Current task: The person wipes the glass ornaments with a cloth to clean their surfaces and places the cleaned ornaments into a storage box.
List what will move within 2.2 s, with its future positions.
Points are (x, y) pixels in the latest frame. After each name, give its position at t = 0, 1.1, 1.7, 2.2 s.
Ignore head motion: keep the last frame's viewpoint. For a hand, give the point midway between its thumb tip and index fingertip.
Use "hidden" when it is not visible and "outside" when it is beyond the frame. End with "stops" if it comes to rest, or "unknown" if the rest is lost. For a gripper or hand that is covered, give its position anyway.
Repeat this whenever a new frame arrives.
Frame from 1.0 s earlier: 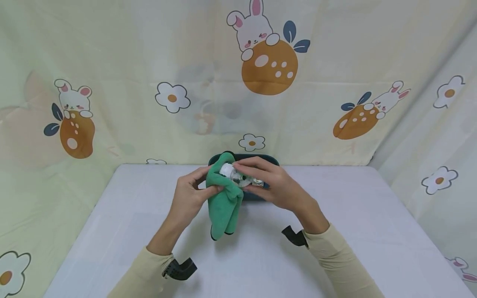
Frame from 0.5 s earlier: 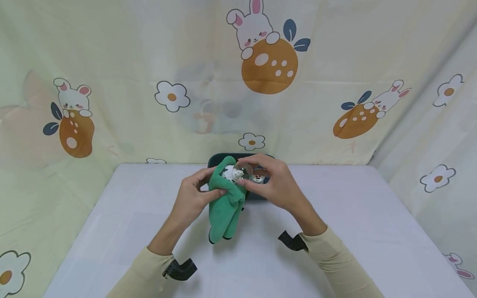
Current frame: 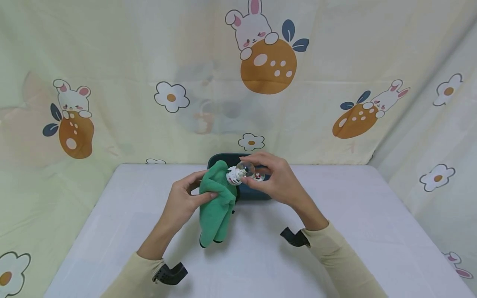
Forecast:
green cloth: (216, 204) (185, 214) (166, 217) (175, 230)
left hand: (224, 182) (196, 193) (182, 199) (192, 214)
right hand: (249, 170) (242, 167) (238, 167) (238, 172)

